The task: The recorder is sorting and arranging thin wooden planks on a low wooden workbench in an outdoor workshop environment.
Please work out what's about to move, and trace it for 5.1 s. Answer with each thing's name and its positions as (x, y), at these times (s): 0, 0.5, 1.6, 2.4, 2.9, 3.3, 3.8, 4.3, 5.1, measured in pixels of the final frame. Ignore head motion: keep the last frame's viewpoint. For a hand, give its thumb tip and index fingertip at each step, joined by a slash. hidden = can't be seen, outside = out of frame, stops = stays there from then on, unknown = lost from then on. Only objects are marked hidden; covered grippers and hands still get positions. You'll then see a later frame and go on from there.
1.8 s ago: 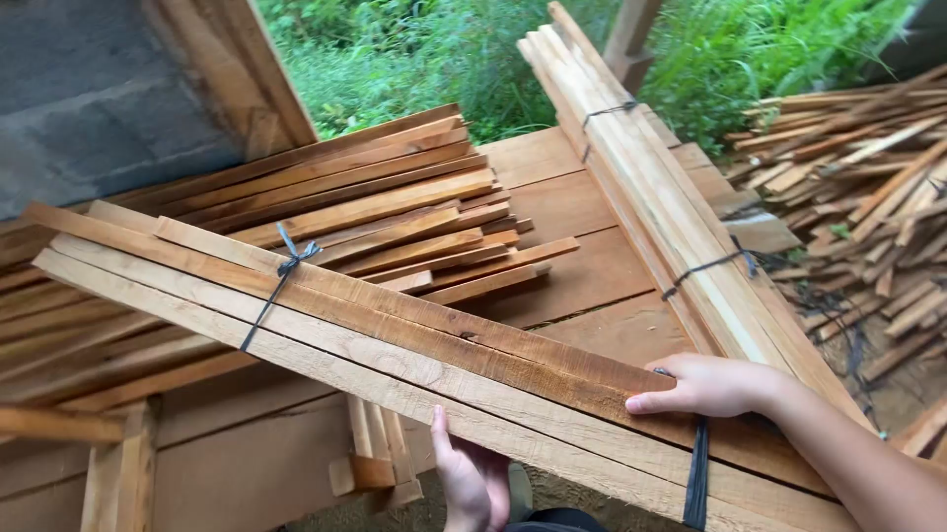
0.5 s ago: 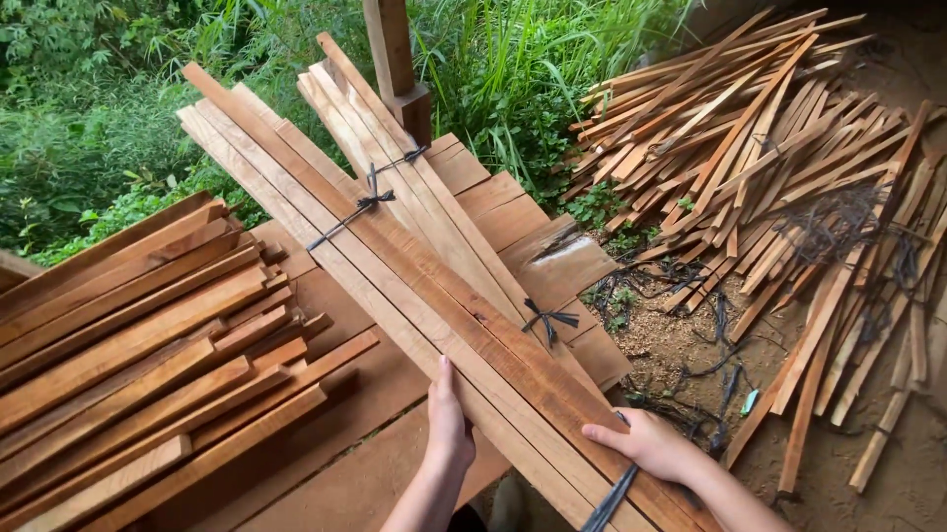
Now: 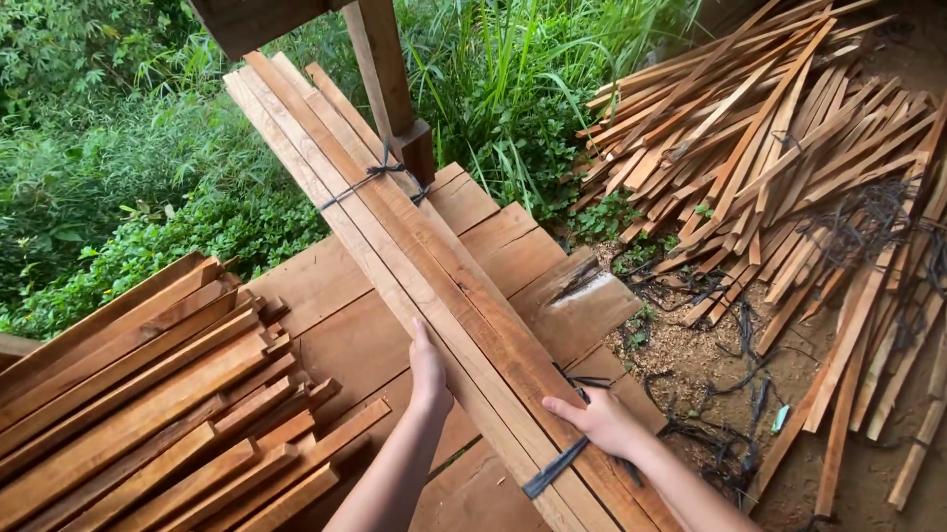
tied bundle of wooden slats: (447, 303) (444, 289) (446, 291) (446, 288) (452, 284) (474, 281) (501, 308) (508, 308) (519, 340)
left hand: (415, 323)/(438, 324) (416, 302)/(436, 316) (425, 337)/(423, 341) (452, 343)/(448, 341) (501, 463)/(499, 459) outside/(636, 531) outside outside outside
right hand: (547, 404)/(566, 414) (529, 378)/(552, 403) (545, 375)/(555, 377) (547, 366)/(546, 374) (641, 438)/(639, 421) outside outside outside outside

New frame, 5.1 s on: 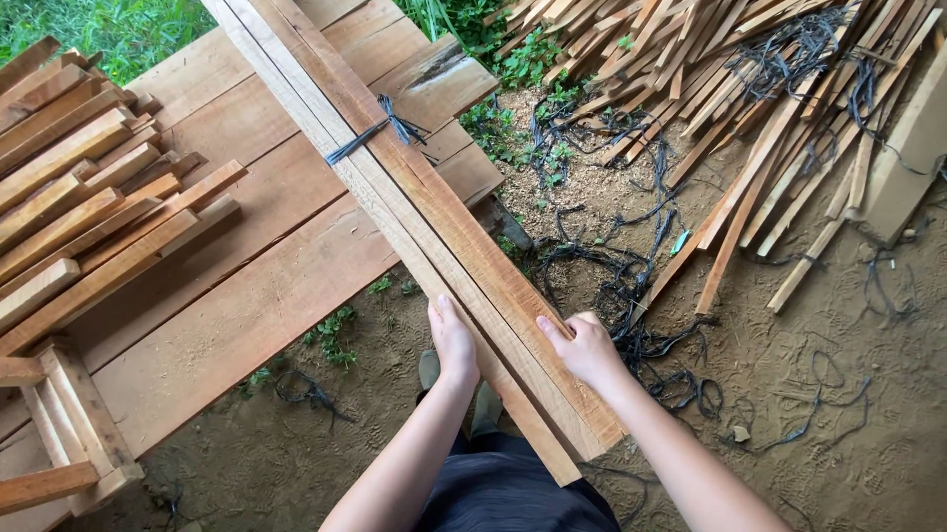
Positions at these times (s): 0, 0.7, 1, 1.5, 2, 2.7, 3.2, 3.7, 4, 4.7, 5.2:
tied bundle of wooden slats: (293, 62) (289, 55) (257, 56) (257, 56) (259, 69) (270, 59) (266, 51) stops
left hand: (442, 296)/(439, 288) (432, 305)/(462, 308) (370, 289)/(395, 292) (243, 196)/(276, 217) (251, 98)/(272, 128) (258, 96)/(281, 115) (207, 150)/(197, 146) (59, 272)/(57, 264) outside outside outside
right hand: (541, 320)/(560, 334) (537, 320)/(541, 320) (495, 258)/(516, 252) (379, 157)/(411, 150) (319, 104)/(341, 124) (317, 85)/(338, 102) (238, 127)/(253, 90) (83, 279)/(101, 232) (51, 324)/(66, 278) outside outside

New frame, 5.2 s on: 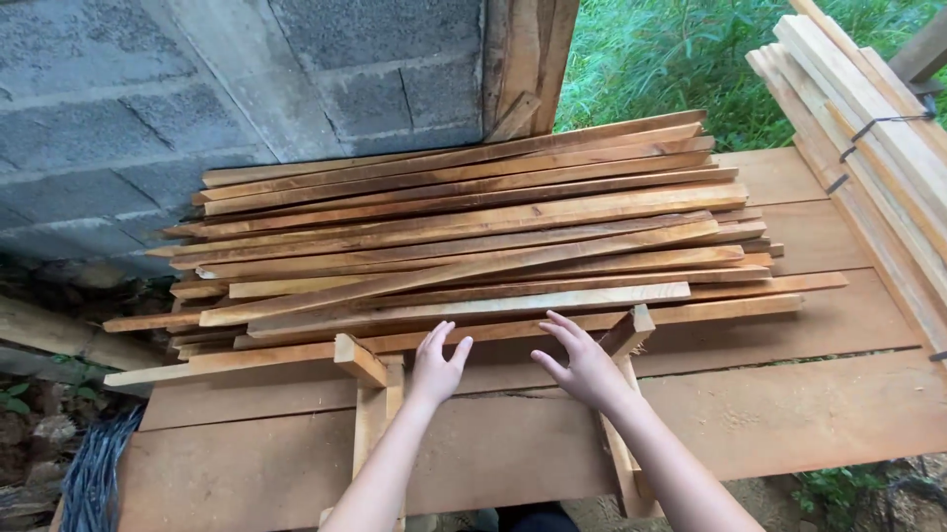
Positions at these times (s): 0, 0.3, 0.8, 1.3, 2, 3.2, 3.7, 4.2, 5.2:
long orange wooden slat: (496, 331) (496, 331) (496, 331) (496, 331) (503, 346) (504, 399) (501, 397) (499, 414) (511, 476)
left hand: (470, 340)/(453, 326) (469, 327)/(454, 316) (465, 323)/(453, 314) (463, 333)/(454, 325) (447, 352)/(442, 328) (440, 405)/(435, 385) (451, 404)/(449, 381) (453, 421)/(446, 400) (459, 482)/(448, 465)
right hand: (536, 357)/(540, 327) (518, 348)/(521, 321) (510, 344)/(513, 323) (503, 344)/(508, 326) (539, 342)/(540, 315) (561, 375)/(564, 362) (559, 394)/(557, 371) (532, 410)/(540, 391) (541, 476)/(555, 454)

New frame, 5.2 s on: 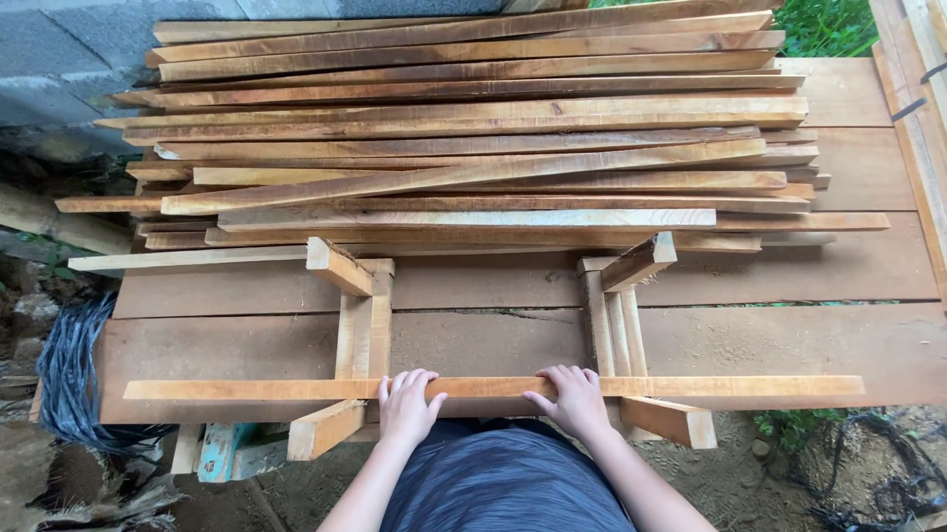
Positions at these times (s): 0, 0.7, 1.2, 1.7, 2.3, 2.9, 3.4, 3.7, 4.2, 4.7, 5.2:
left hand: (442, 394)/(432, 377) (445, 394)/(437, 365) (444, 394)/(441, 376) (444, 397)/(440, 379) (457, 394)/(440, 373) (452, 394)/(440, 380) (452, 392)/(438, 384) (448, 396)/(438, 383) (449, 394)/(436, 380) (455, 384)/(439, 387) (448, 198)/(438, 169)
right hand: (525, 395)/(542, 375) (531, 395)/(540, 375) (516, 385)/(531, 378) (517, 390)/(534, 379) (505, 395)/(528, 377) (513, 393)/(527, 380) (514, 393)/(530, 381) (513, 393)/(529, 381) (508, 391)/(531, 380) (512, 356)/(526, 355) (554, 192)/(560, 159)

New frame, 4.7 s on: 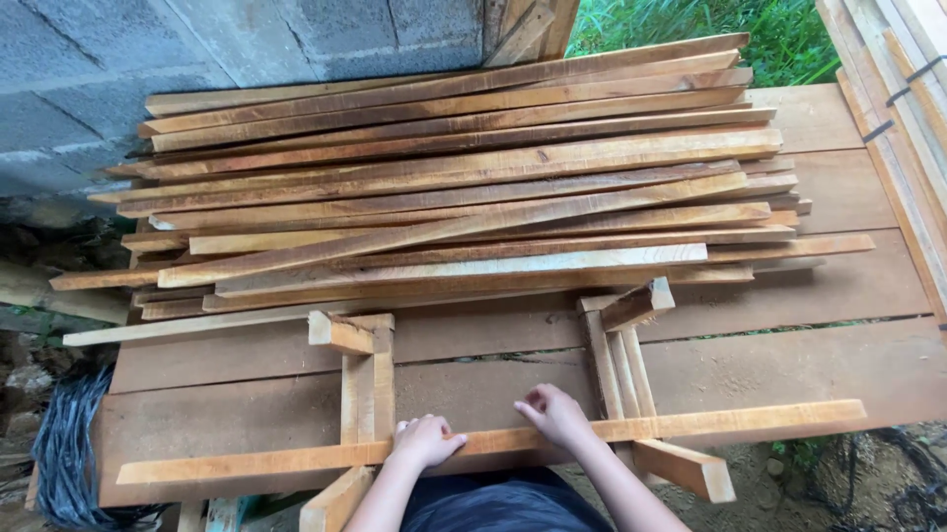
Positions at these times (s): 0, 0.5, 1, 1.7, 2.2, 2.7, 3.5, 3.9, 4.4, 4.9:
brown slat with tapered end: (459, 225) (469, 224) (481, 230) (498, 354) (489, 349) (497, 366) (515, 415) (514, 412) (517, 416) (513, 405)
left hand: (463, 438)/(447, 442) (444, 250)/(432, 222) (415, 257)/(413, 233) (457, 373)/(450, 360) (444, 361)/(440, 342) (479, 447)/(483, 429) (478, 448)/(479, 442) stops
right hand: (518, 406)/(531, 403) (546, 238)/(549, 206) (561, 235)/(566, 203) (533, 351)/(565, 358) (531, 358)/(540, 333) (503, 366)/(501, 354) (507, 422)/(521, 402) (506, 419)/(518, 412) (495, 422)/(514, 405) (503, 417)/(516, 397)

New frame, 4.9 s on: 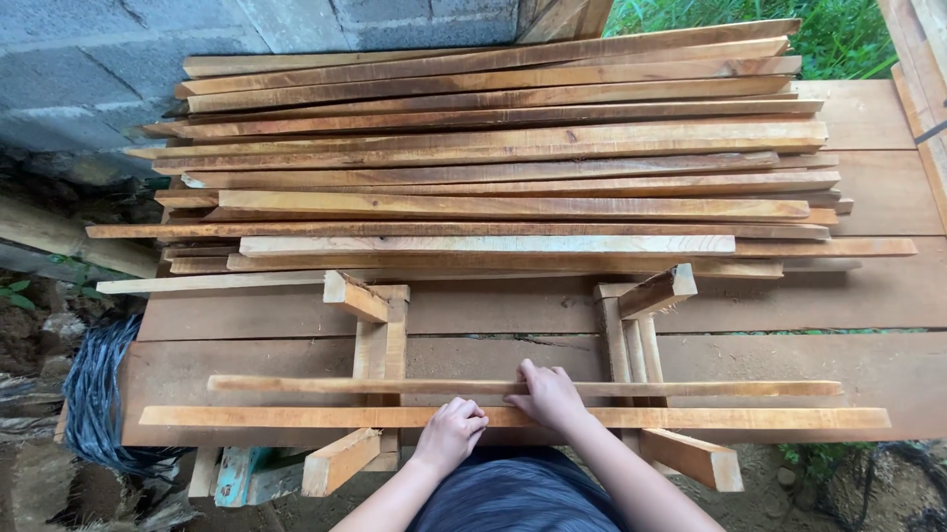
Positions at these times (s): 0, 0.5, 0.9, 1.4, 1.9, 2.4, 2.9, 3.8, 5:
yellowish wooden slat: (512, 205) (512, 205) (512, 205) (496, 199) (490, 187) (497, 345) (498, 325) (512, 380) (510, 376)
left hand: (482, 425)/(483, 421) (482, 426)/(483, 423) (497, 403)/(480, 417) (452, 225)/(447, 205) (459, 220)/(453, 194) (442, 370)/(437, 342) (446, 341)/(441, 321) (482, 429)/(491, 411) (480, 432)/(486, 410)
right hand: (509, 398)/(525, 380) (503, 399)/(524, 397) (501, 403)/(518, 411) (534, 230)/(545, 199) (566, 232)/(572, 200) (555, 372)/(565, 342) (535, 338)/(540, 317) (521, 385)/(526, 369) (506, 388)/(529, 370)

